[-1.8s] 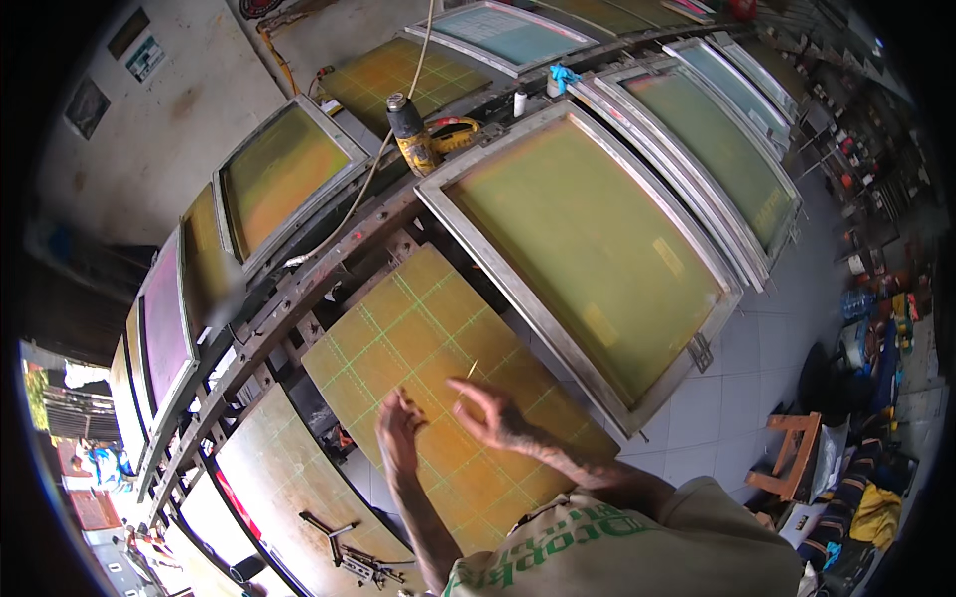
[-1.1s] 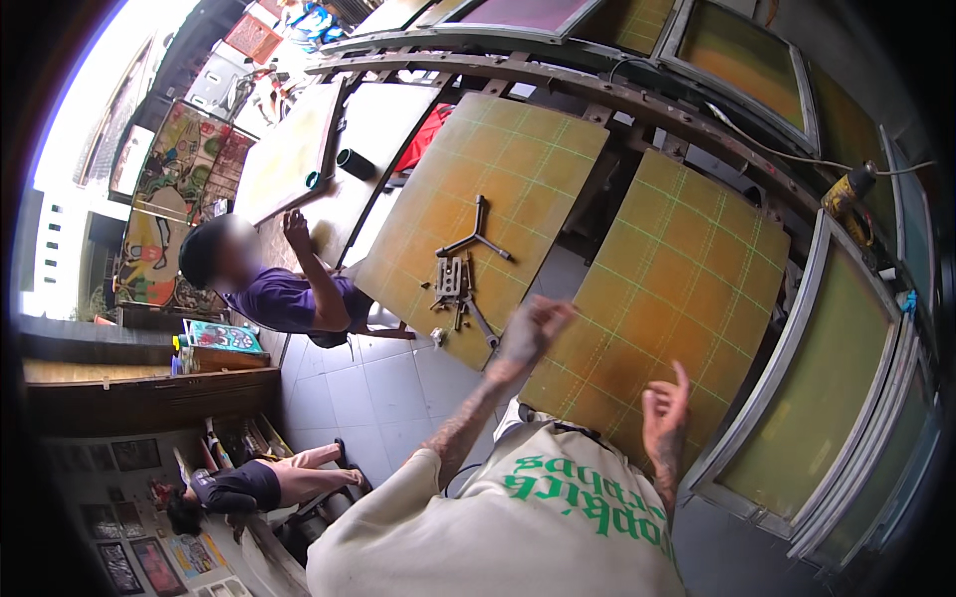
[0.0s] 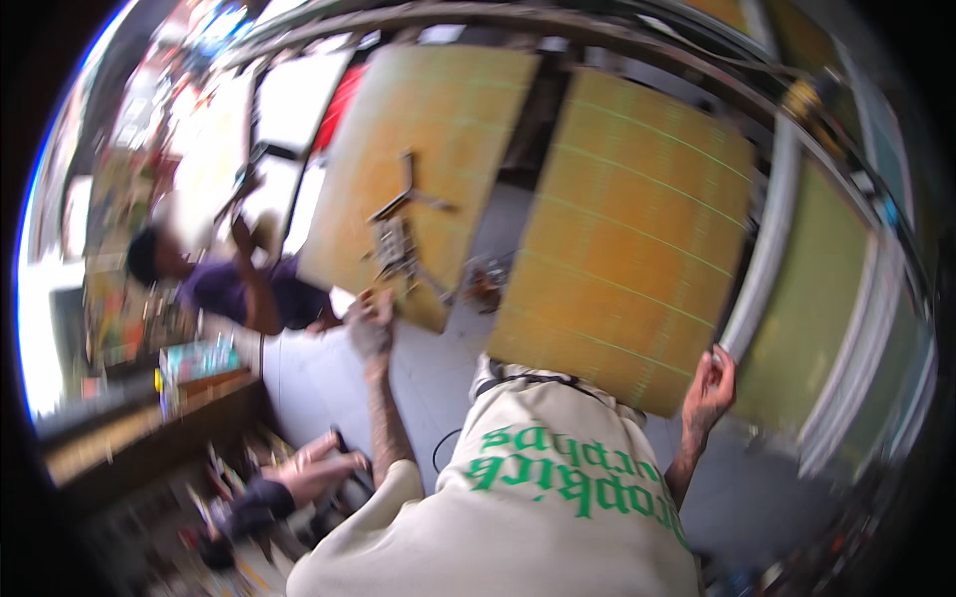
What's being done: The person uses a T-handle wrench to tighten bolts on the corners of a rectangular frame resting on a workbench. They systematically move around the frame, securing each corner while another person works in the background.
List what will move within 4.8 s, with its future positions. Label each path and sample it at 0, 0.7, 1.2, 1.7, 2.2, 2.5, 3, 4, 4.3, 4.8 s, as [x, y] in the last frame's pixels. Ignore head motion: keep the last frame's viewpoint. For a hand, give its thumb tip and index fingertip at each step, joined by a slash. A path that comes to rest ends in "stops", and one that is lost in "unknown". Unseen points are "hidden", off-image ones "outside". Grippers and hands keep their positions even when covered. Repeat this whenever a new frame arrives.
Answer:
left hand: [385, 296]/[366, 289] [485, 333]/[489, 333] [477, 308]/[479, 309] [482, 291]/[482, 291] [467, 354]/[466, 352] [460, 363]/[461, 360] [458, 360]/[459, 364] [485, 340]/[470, 350] [691, 307]/[697, 284] [757, 311]/[758, 291]
right hand: [704, 356]/[713, 349] [654, 381]/[658, 365] [659, 401]/[664, 389] [665, 400]/[669, 390] [660, 405]/[663, 399] [659, 409]/[662, 402] [657, 410]/[661, 402] [770, 450]/[765, 456] [769, 419]/[753, 417] [771, 421]/[754, 423]

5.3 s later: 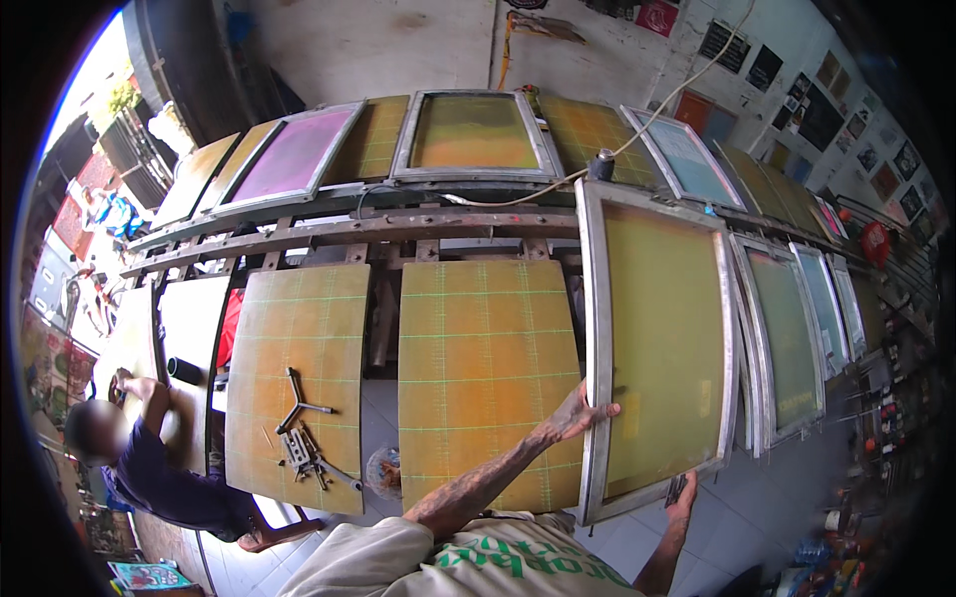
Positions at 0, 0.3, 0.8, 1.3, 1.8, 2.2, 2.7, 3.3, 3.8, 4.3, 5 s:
aluminium screen frame with yellow-green mesh: [663, 346] [674, 275] [492, 286] [490, 342] [491, 347] stops
Y-shaped socket wrench: [300, 406] [300, 406] [300, 406] [300, 406] [300, 406] [300, 406] [300, 406] [300, 406] [300, 406] [293, 395] [393, 390]
left hand: [620, 411]/[615, 372] [588, 365]/[580, 333] [329, 357]/[349, 349] [384, 365]/[391, 378] [391, 362]/[397, 376] [358, 397]/[348, 389] [299, 438]/[280, 433] [311, 442]/[284, 434] [302, 442]/[278, 422] [290, 407]/[287, 396] [401, 408]/[410, 395]
right hand: [692, 469]/[686, 472] [689, 458]/[676, 461] [679, 393]/[662, 383] [601, 405]/[617, 406] [598, 399]/[618, 397] [616, 396]/[625, 386] [589, 429]/[595, 413] [590, 438]/[594, 422] [566, 446]/[571, 428] [568, 463]/[573, 447] [498, 450]/[491, 440]

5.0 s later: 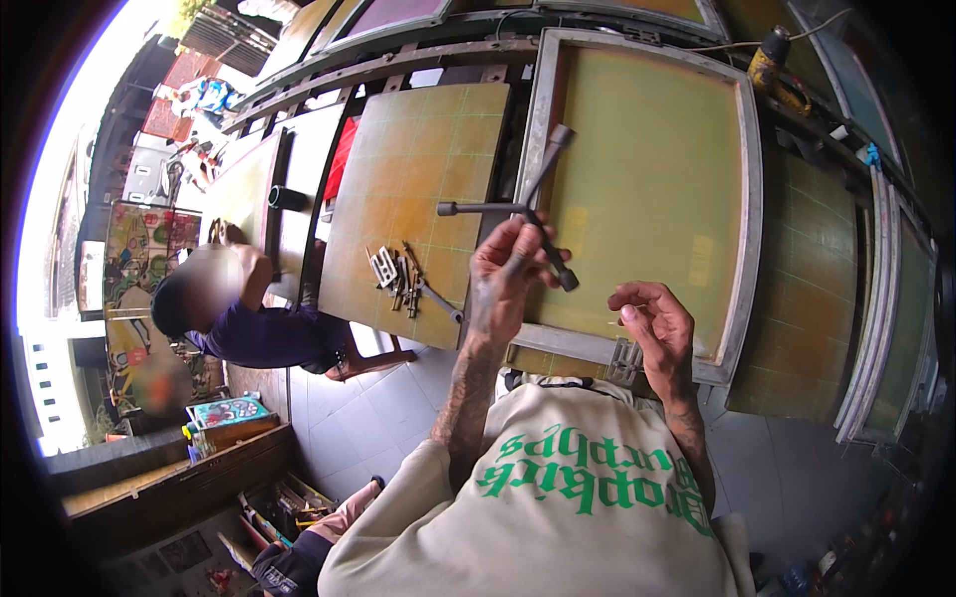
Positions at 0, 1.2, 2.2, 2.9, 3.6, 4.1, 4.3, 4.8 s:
Y-shaped socket wrench: [521, 209] [672, 399] [641, 393] [645, 398] [663, 417] [630, 402] [669, 387] [642, 379]
left hand: [527, 232]/[540, 220] [624, 379]/[630, 366] [619, 375]/[633, 367] [614, 377]/[629, 368] [634, 385]/[644, 376] [631, 383]/[643, 377] [632, 387]/[637, 379] [624, 383]/[643, 370]
right hand: [627, 310]/[622, 296] [665, 394]/[664, 392] [651, 417]/[672, 366] [646, 376]/[632, 370] [674, 389]/[665, 404] [643, 376]/[627, 404] [651, 371]/[650, 392] [637, 389]/[649, 377]

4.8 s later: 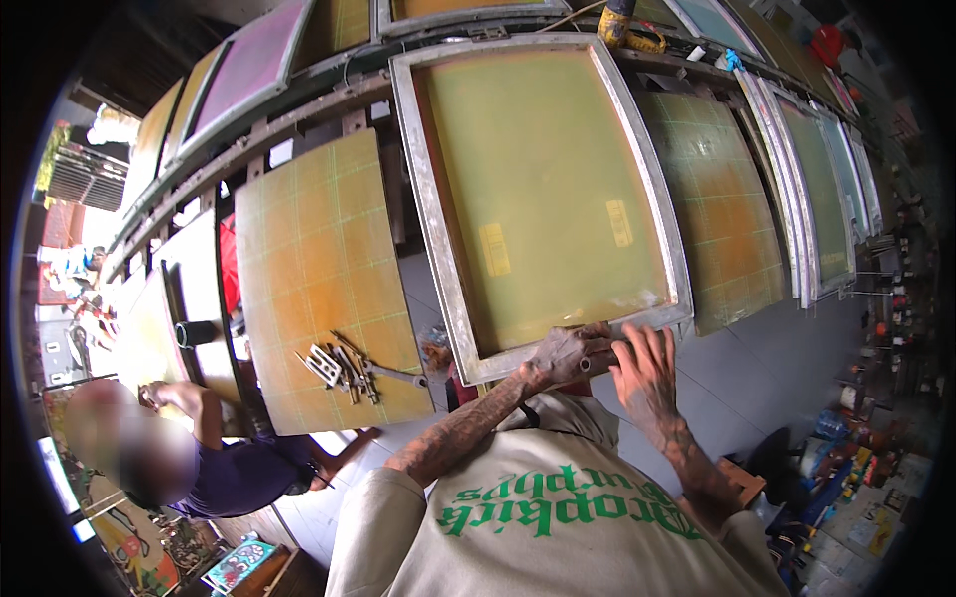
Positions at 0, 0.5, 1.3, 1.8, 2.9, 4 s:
Y-shaped socket wrench: [621, 355] [609, 351] [639, 341] [648, 349] hidden [626, 349]
left hand: [601, 366]/[613, 346] [591, 364]/[604, 342] [607, 348]/[610, 330] [627, 370]/[656, 350] [661, 311]/[663, 309] [624, 399]/[625, 378]
right hand: [620, 366]/[626, 351] [604, 355]/[615, 347] [622, 337]/[622, 334] [623, 343]/[624, 338] [605, 332]/[609, 318] [616, 350]/[614, 343]

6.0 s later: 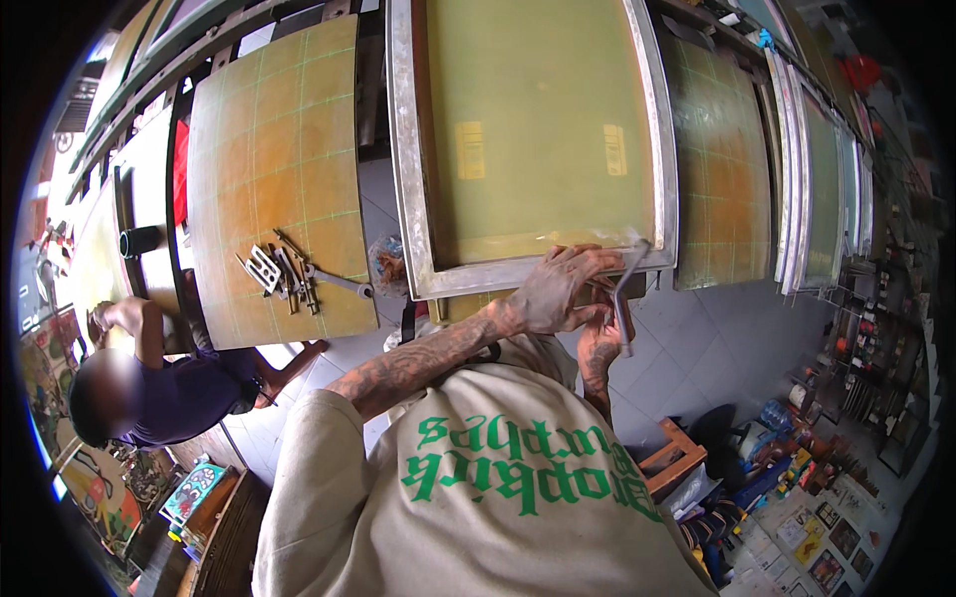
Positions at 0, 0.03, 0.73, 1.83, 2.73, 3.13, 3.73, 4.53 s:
Y-shaped socket wrench: [617, 291] [617, 292] [601, 290] [602, 284] [591, 343] [582, 317] [588, 291] [595, 301]
left hand: [598, 306]/[611, 283] [598, 307]/[612, 284] [589, 305]/[607, 287] [596, 304]/[607, 282] [578, 345]/[586, 331] [570, 328]/[582, 294] [577, 306]/[590, 283] [579, 305]/[586, 289]
right hand: [597, 298]/[602, 284] [596, 298]/[600, 283] [583, 292]/[587, 282] [586, 293]/[588, 283] [589, 324]/[586, 304] [559, 307]/[564, 291] [576, 297]/[575, 286] [578, 303]/[595, 314]

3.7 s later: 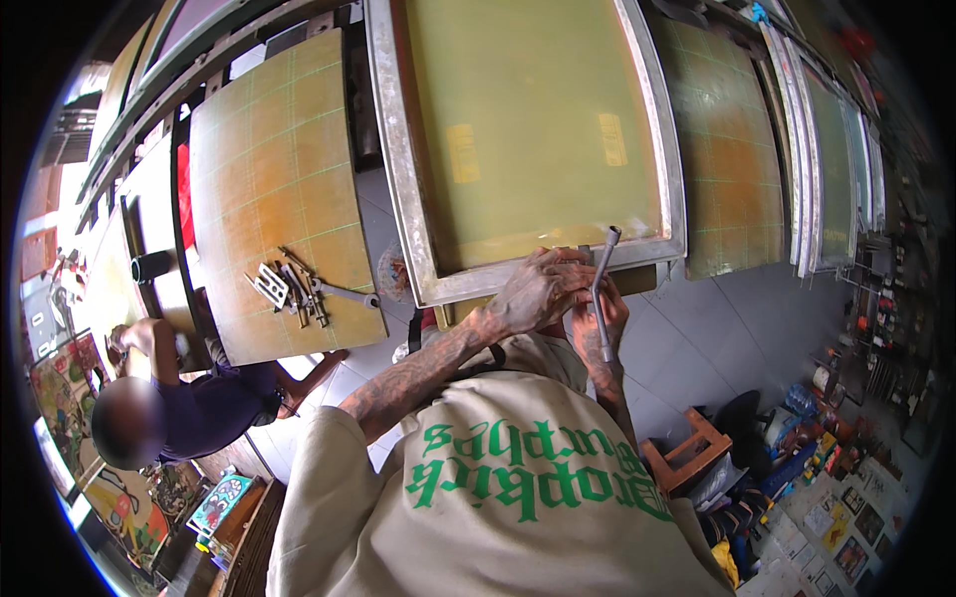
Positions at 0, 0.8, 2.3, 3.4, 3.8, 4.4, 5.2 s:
Y-shaped socket wrench: [596, 288] [604, 298] [594, 301] [588, 290] [583, 303] [588, 305] [601, 284]
left hand: [585, 304]/[597, 280] [588, 303]/[594, 285] [582, 305]/[588, 293] [557, 295]/[576, 265] [557, 293]/[573, 249] [552, 287]/[558, 257] [558, 284]/[561, 260]
right hand: [585, 295]/[583, 283] [586, 301]/[604, 312] [645, 302]/[645, 262] [567, 282]/[581, 271] [563, 283]/[575, 272] [576, 282]/[562, 280] [583, 280]/[592, 267]

